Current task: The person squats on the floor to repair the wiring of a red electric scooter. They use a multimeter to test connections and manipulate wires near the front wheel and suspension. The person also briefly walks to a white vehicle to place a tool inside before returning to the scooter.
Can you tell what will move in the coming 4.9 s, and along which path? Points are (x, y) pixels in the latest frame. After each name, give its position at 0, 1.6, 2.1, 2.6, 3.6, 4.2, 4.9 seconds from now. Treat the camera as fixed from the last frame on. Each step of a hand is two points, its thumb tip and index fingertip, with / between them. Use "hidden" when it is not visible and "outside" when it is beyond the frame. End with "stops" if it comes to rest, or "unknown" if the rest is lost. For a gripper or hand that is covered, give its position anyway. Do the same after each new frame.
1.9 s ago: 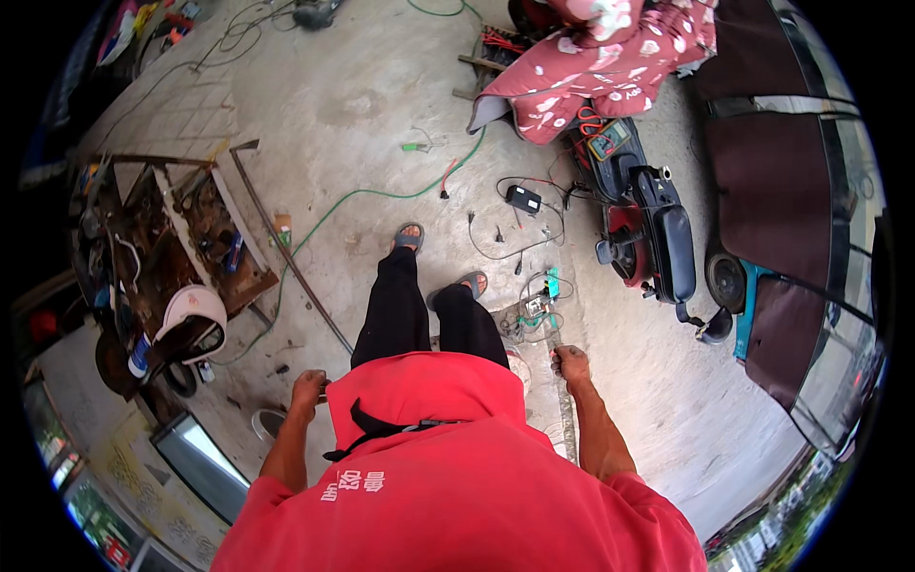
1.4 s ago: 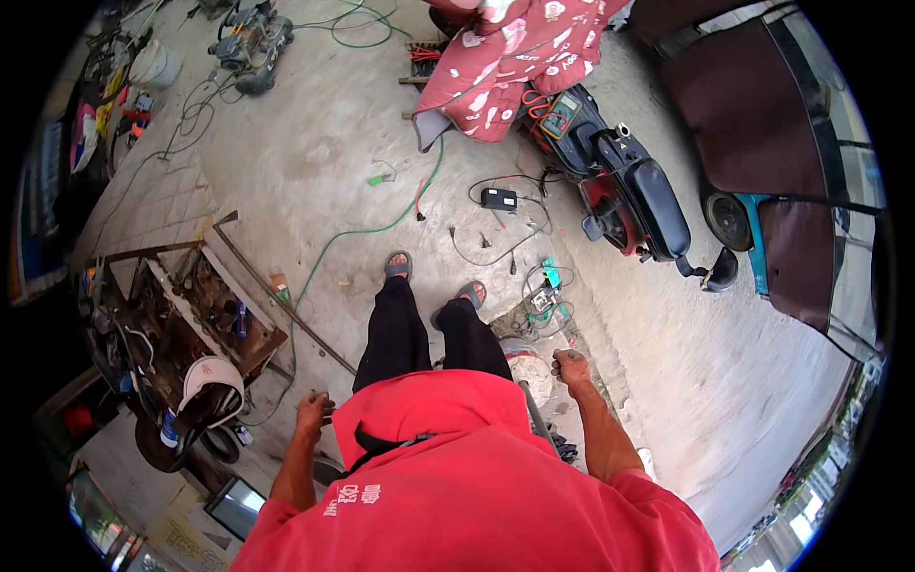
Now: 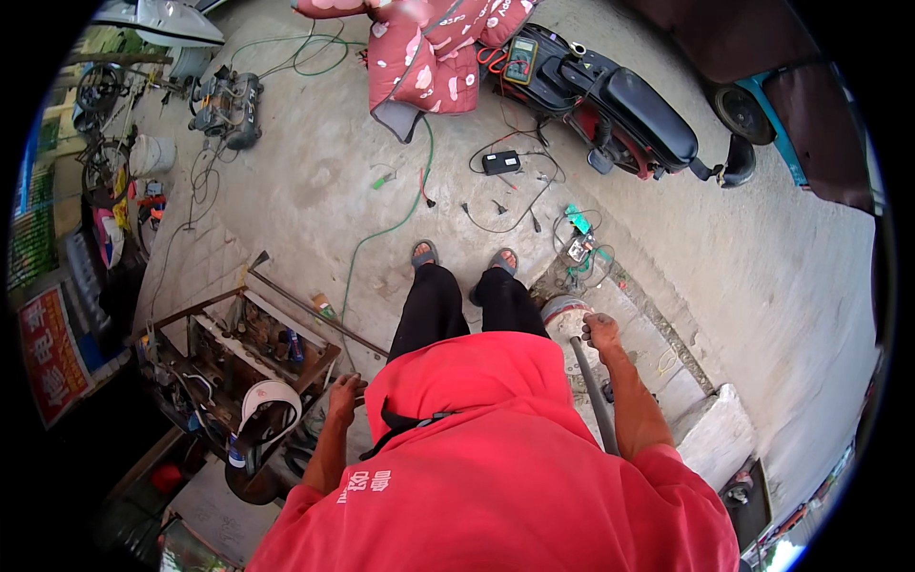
left hand: (356, 375)/(359, 376) (312, 354)/(319, 354) (300, 334)/(308, 336) (270, 306)/(282, 306) (225, 325)/(230, 326) (223, 324)/(228, 327) (212, 328)/(218, 333)
right hand: (586, 316)/(584, 322) (490, 239)/(496, 247) (469, 189)/(471, 183) (362, 97)/(365, 94) (244, 95)/(248, 93) (191, 111)/(193, 108) (184, 116)/(187, 113)

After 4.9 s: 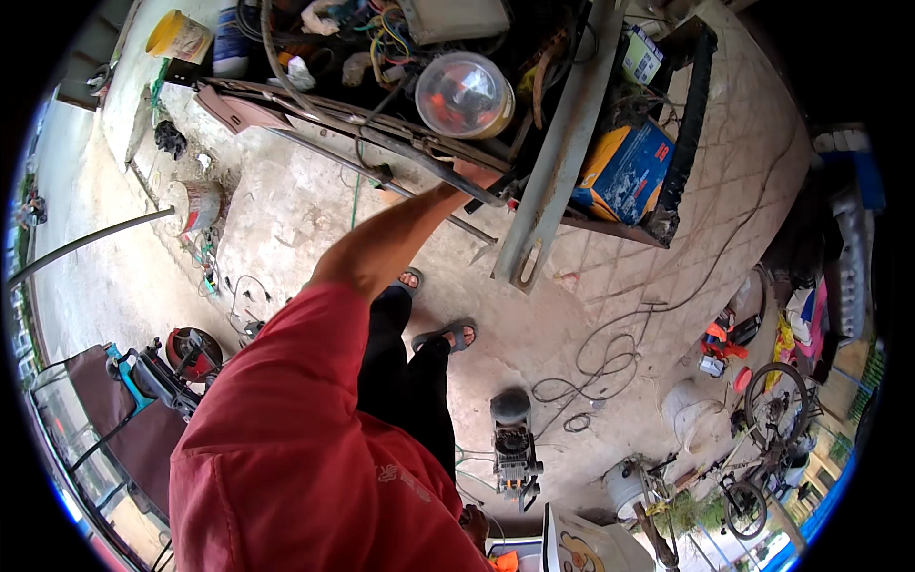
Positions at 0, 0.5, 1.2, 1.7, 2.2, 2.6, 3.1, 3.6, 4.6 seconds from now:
roll of black electrical tape: hidden (312, 345) (269, 417) (271, 423) (254, 385) (240, 379) (240, 356) (219, 334) (193, 330)
left hand: (504, 177)/(497, 165) (330, 349)/(316, 337) (278, 405)/(287, 412) (286, 413)/(295, 418) (264, 376)/(275, 385) (244, 371)/(256, 375) (230, 349)/(249, 354) (209, 333)/(225, 336) (194, 326)/(197, 331)
right hand: (471, 507)/(466, 507) (533, 450)/(528, 456) (450, 266)/(451, 277) (320, 190)/(326, 198) (301, 141)/(313, 144) (222, 130)/(234, 126) (148, 159)/(155, 152) (116, 249)/(120, 244) (190, 332)/(194, 329)

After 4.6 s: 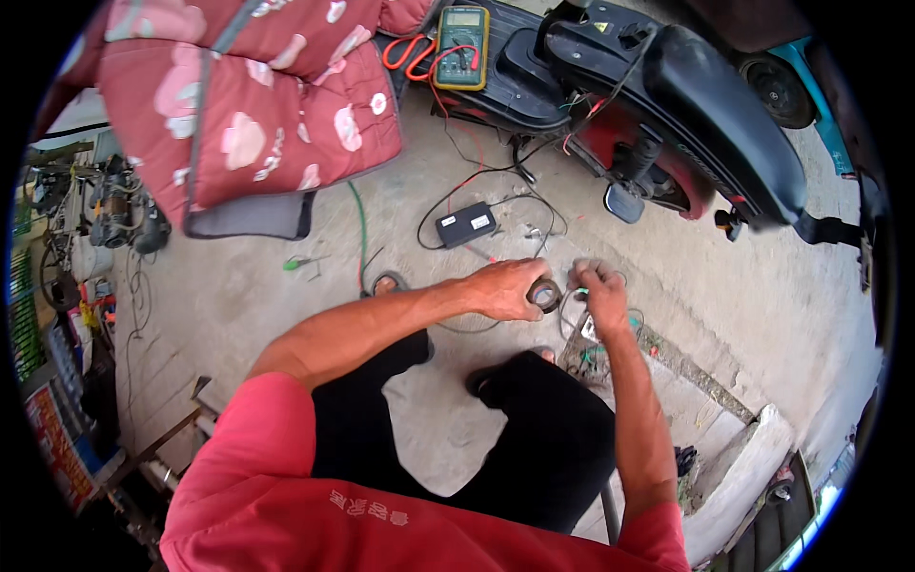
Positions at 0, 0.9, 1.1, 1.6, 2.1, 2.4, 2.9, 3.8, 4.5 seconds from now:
roll of black electrical tape: (543, 295) (500, 292) (483, 297) stops
gray scooter cable with red and blue wires: (619, 84) (606, 87) (602, 91) (600, 118) (603, 146) (603, 159) (603, 159) (606, 165) (599, 162)
black charger output cable: (455, 189) (455, 189) (488, 191) (531, 187) (520, 221) (530, 237) (524, 255) (534, 251) (532, 251)
left hand: (533, 312)/(540, 282) (490, 295)/(499, 282) (476, 297)/(484, 288) (511, 245)/(515, 225) (561, 200)/(558, 189) (541, 184)/(542, 181) (532, 204)/(539, 202) (575, 227)/(572, 220) (565, 231)/(560, 218)
right hand: (582, 268)/(575, 268) (572, 142)/(574, 128) (562, 141)/(561, 130) (560, 170)/(556, 168) (559, 194)/(560, 191) (562, 208)/(562, 200) (561, 237)/(561, 218) (568, 235)/(574, 226) (561, 231)/(566, 223)

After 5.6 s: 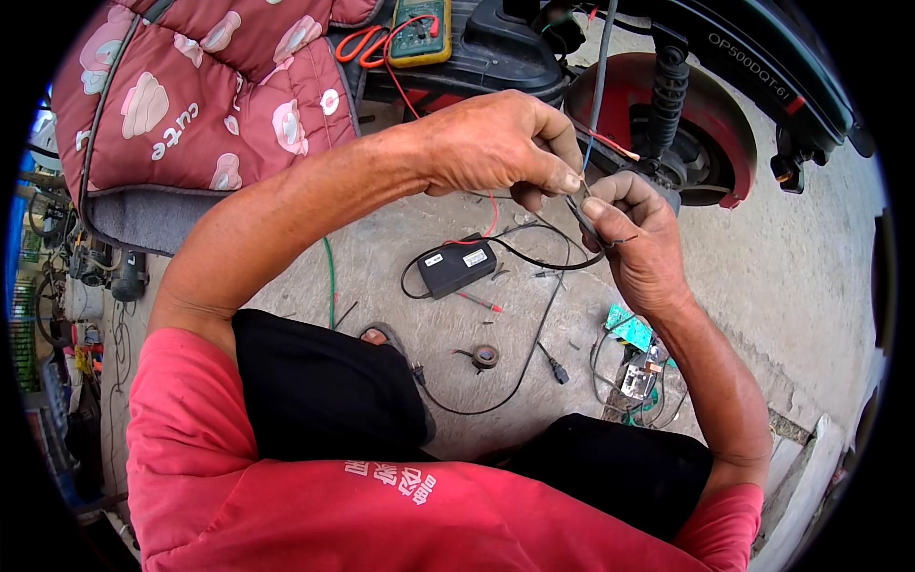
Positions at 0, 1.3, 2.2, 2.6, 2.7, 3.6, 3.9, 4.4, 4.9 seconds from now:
gray scooter cable with red and blue wires: (600, 71) (544, 21) (557, 33) (583, 29) (586, 27) (603, 21) stops
black charger output cable: (549, 265) (546, 265) (535, 220) (523, 219) (524, 219) (541, 209) (539, 207) (542, 204) (545, 201)
left hand: (576, 188)/(565, 183) (550, 105)/(538, 112) (540, 144)/(528, 141) (513, 122)/(513, 121) (514, 120)/(513, 120) (537, 103)/(540, 126) (541, 100)/(545, 135) (540, 120)/(533, 113) (549, 105)/(542, 122)
right hand: (588, 204)/(588, 205) (581, 217)/(590, 214) (557, 160)/(557, 144) (548, 141)/(546, 124) (552, 139)/(549, 124) (597, 127)/(581, 107) (596, 132)/(580, 112) (598, 118)/(577, 99) (596, 122)/(576, 102)

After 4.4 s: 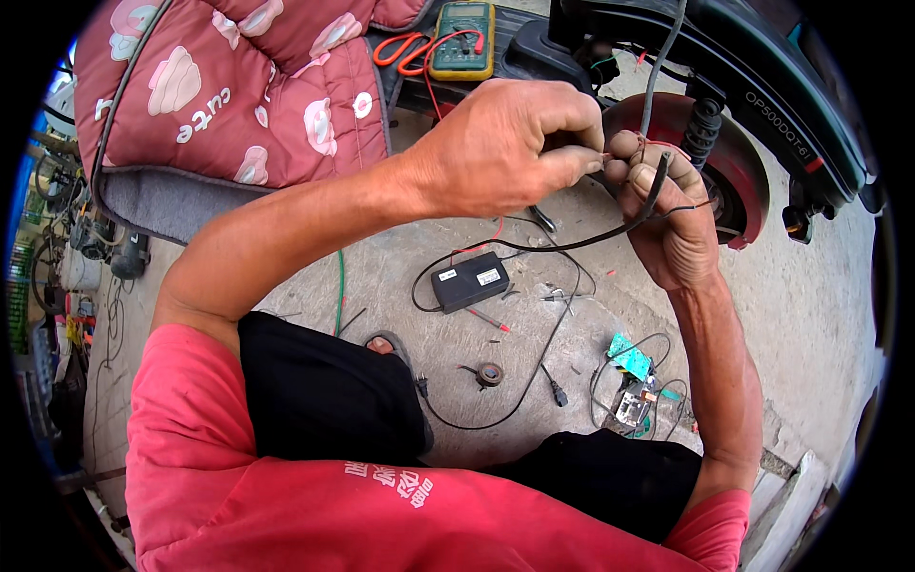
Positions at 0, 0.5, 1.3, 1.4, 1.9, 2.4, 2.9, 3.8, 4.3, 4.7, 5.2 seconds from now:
left hand: (591, 163)/(584, 154) (602, 150)/(589, 163) (590, 135)/(578, 159) (591, 147)/(578, 171) (589, 148)/(578, 148) (592, 138)/(582, 159) (600, 149)/(593, 184) (590, 158)/(589, 151) (597, 148)/(584, 155) (603, 159)/(599, 148) (608, 142)/(598, 152)
right hand: (644, 168)/(624, 146) (640, 171)/(622, 148) (638, 173)/(623, 150) (635, 173)/(621, 151) (633, 171)/(622, 147) (646, 178)/(631, 155) (654, 183)/(643, 175) (657, 178)/(642, 161) (630, 167)/(621, 152) (630, 160)/(617, 146) (632, 163)/(627, 144)

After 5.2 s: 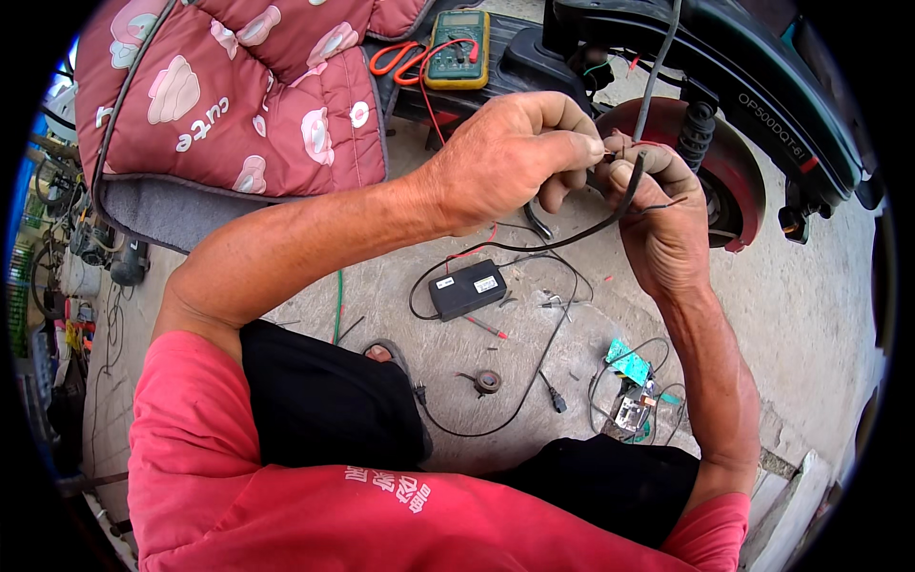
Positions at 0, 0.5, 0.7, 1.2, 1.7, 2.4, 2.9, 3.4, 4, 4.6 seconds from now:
black charger output cable: (578, 237) (579, 238) (578, 238) (578, 245) (578, 250) (579, 251) (578, 253) (576, 252) (580, 252) (589, 252)
left hand: (599, 149)/(590, 158) (601, 166)/(595, 161) (600, 174)/(594, 165) (610, 153)/(602, 149) (590, 159)/(578, 151) (578, 160)/(585, 148) (598, 133)/(577, 159) (593, 163)/(591, 160) (593, 162)/(593, 158) (618, 157)/(614, 161)
right hand: (625, 168)/(619, 150) (630, 165)/(621, 147) (629, 162)/(619, 146) (615, 180)/(611, 167) (608, 185)/(604, 171) (610, 189)/(603, 173) (608, 189)/(604, 176) (609, 188)/(603, 178) (623, 183)/(605, 177) (635, 195)/(619, 183)

